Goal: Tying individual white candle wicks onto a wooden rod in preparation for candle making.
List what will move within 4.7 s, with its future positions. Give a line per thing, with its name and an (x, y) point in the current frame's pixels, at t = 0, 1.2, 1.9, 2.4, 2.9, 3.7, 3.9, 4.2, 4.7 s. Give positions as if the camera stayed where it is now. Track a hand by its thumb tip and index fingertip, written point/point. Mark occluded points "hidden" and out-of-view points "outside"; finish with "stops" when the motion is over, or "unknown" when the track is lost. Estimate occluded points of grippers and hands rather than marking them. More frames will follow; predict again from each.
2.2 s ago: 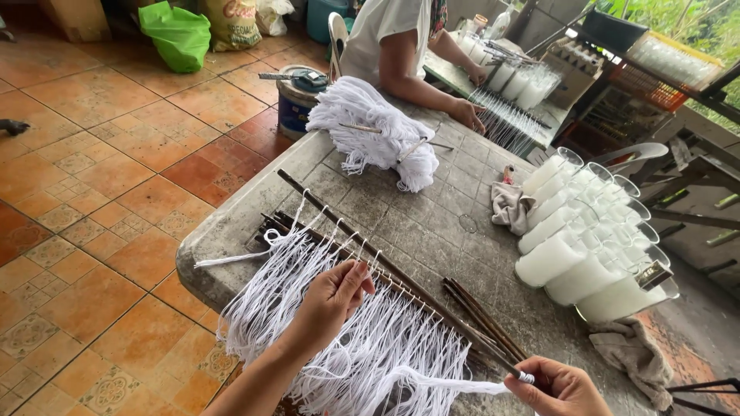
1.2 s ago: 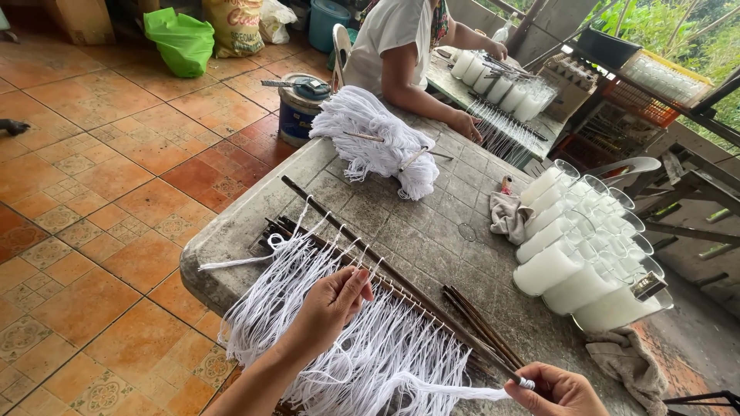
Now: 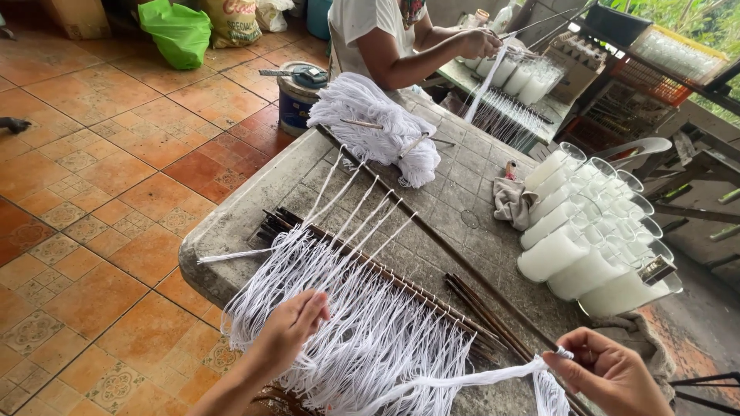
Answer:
dark wooden rod with white wicks: (446, 245) (375, 194) (369, 202) (366, 203) (364, 218) (355, 218) (357, 217) (354, 206) (364, 233)
left hand: (324, 306)/(324, 331) (475, 340)/(474, 347) (469, 341)/(466, 363) (460, 328)/(471, 332) (440, 308)/(440, 313) (445, 319)/(449, 315) (456, 332)/(464, 333) (456, 338)/(456, 336) (359, 248)/(362, 245)
right hand: (549, 361)/(552, 356) (492, 352)/(493, 334) (482, 346)/(476, 334) (474, 344)/(474, 341) (475, 349)/(476, 350) (467, 346)/(463, 336) (465, 344)/(466, 325) (461, 338)/(463, 337) (461, 344)/(464, 346)

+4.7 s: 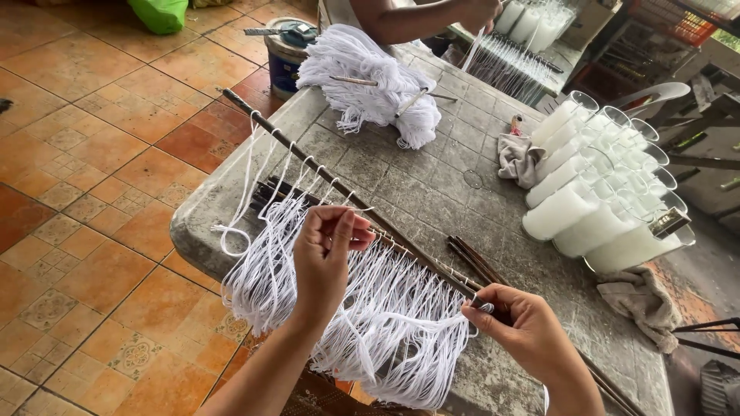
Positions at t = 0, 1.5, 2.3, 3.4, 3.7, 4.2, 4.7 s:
dark wooden rod with white wicks: (358, 203) (355, 167) (343, 173) (344, 199) (346, 202) (335, 170) (339, 172)
left hand: (352, 221)/(355, 218) (269, 414)/(236, 409) (431, 310)/(443, 309) (394, 275)/(390, 255) (367, 253)/(382, 236) (439, 309)/(444, 287) (431, 307)/(434, 312)
right hand: (464, 315)/(467, 318) (486, 306)/(484, 296) (454, 315)/(454, 311) (455, 317)/(456, 321) (457, 321)/(459, 318) (457, 312)/(459, 304) (450, 310)/(449, 290)

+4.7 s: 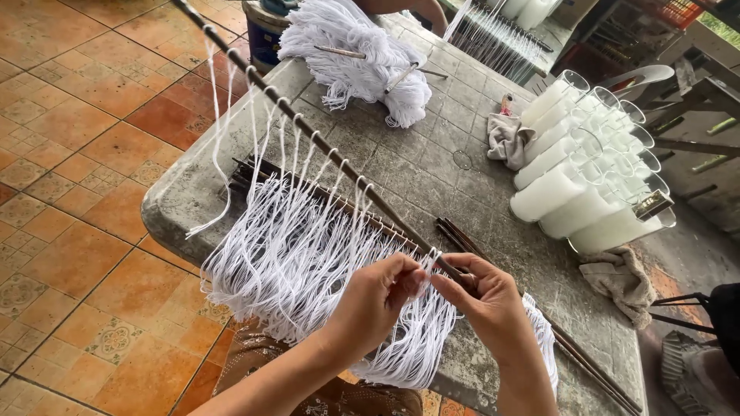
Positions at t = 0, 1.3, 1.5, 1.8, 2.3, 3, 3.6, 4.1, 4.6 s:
dark wooden rod with white wicks: (321, 143) (312, 161) (319, 171) (321, 164) (362, 151) (332, 184) (326, 365) (368, 216) (361, 222)
left hand: (417, 284)/(420, 288) (426, 296)/(423, 294) (400, 269)/(406, 274) (402, 279)/(408, 296) (298, 395)/(283, 398) (420, 299)/(415, 228) (359, 250)/(425, 251) (371, 209)/(375, 204) (380, 219)/(382, 205)
right hand: (437, 286)/(436, 266) (434, 293)/(432, 291) (438, 290)/(442, 291) (448, 291)/(449, 288) (550, 282)/(542, 301) (525, 293)/(523, 319) (586, 369)/(579, 388) (460, 256)/(471, 245) (395, 256)/(424, 222)

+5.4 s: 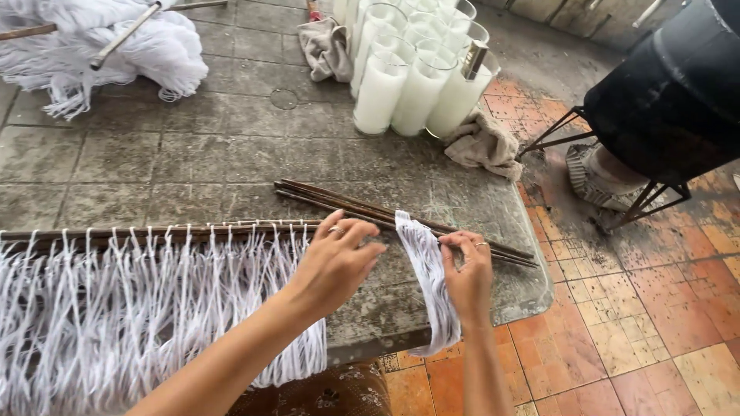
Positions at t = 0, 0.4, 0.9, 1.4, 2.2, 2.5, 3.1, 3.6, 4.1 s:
thin pointed wooden rod with white wicks: (405, 221) (410, 222) (426, 222) (217, 239) outside outside outside outside outside
left hand: (371, 256)/(378, 248) (400, 224)/(405, 215) (428, 235)/(433, 223) (297, 297)/(323, 245) (192, 301)/(212, 316) (232, 315)/(261, 315) (210, 314)/(219, 314) (202, 318)/(201, 324) (212, 320)/(211, 331)
right hand: (445, 248)/(442, 243) (441, 253)/(442, 243) (478, 244)/(483, 233) (447, 305)/(426, 274) (223, 309)/(211, 290) (206, 305)/(217, 296) (238, 305)/(240, 304) (247, 305)/(247, 299) (231, 316)/(239, 317)

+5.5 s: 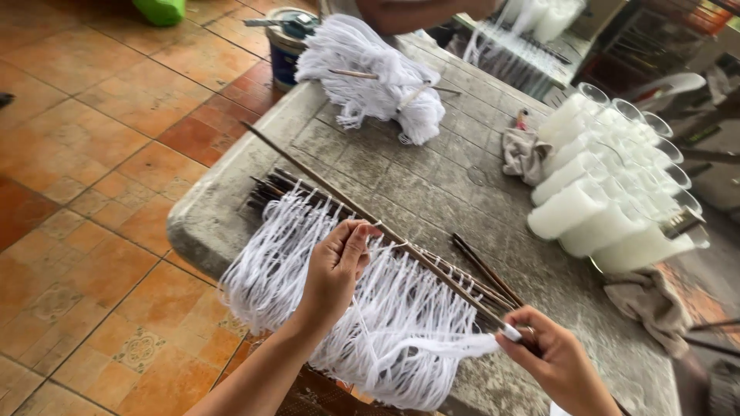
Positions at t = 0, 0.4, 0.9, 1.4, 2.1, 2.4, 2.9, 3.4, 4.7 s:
thin pointed wooden rod with white wicks: (384, 229) (410, 248) (428, 241) (445, 235) (372, 174) (355, 180) (368, 201) (372, 186) (374, 214)
left hand: (364, 231)/(380, 239) (353, 235)/(353, 225) (315, 204)/(315, 198) (315, 244)/(320, 256) (490, 347)/(493, 325) (474, 323)/(478, 327) (425, 290)/(426, 286) (429, 289)/(431, 283) (423, 307)/(413, 257)
right hand: (498, 347)/(499, 341) (515, 350)/(516, 344) unknown

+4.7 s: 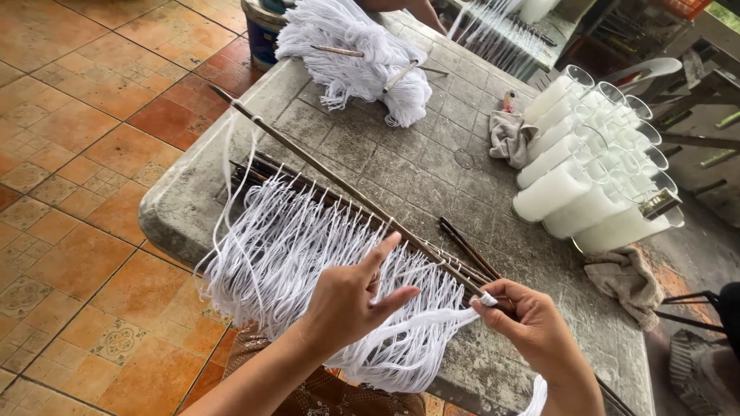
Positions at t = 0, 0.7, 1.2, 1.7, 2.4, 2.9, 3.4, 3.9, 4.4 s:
thin pointed wooden rod with white wicks: (356, 195) (388, 230) (396, 227) (416, 177) (350, 175) (331, 179) (355, 186) (358, 189) (363, 204)
left hand: (408, 288)/(397, 239) (296, 202)/(314, 198) (293, 204)/(311, 185) (298, 391)/(275, 395) (460, 294)/(462, 299) (466, 309)/(463, 311) (417, 270)/(424, 266) (386, 247)/(400, 250) (280, 177)/(300, 172)
right hand: (474, 312)/(472, 305) (489, 330)/(487, 323) (497, 329)/(496, 321) (520, 311)/(516, 300) (489, 312)/(492, 308) (473, 310)/(475, 306) stops

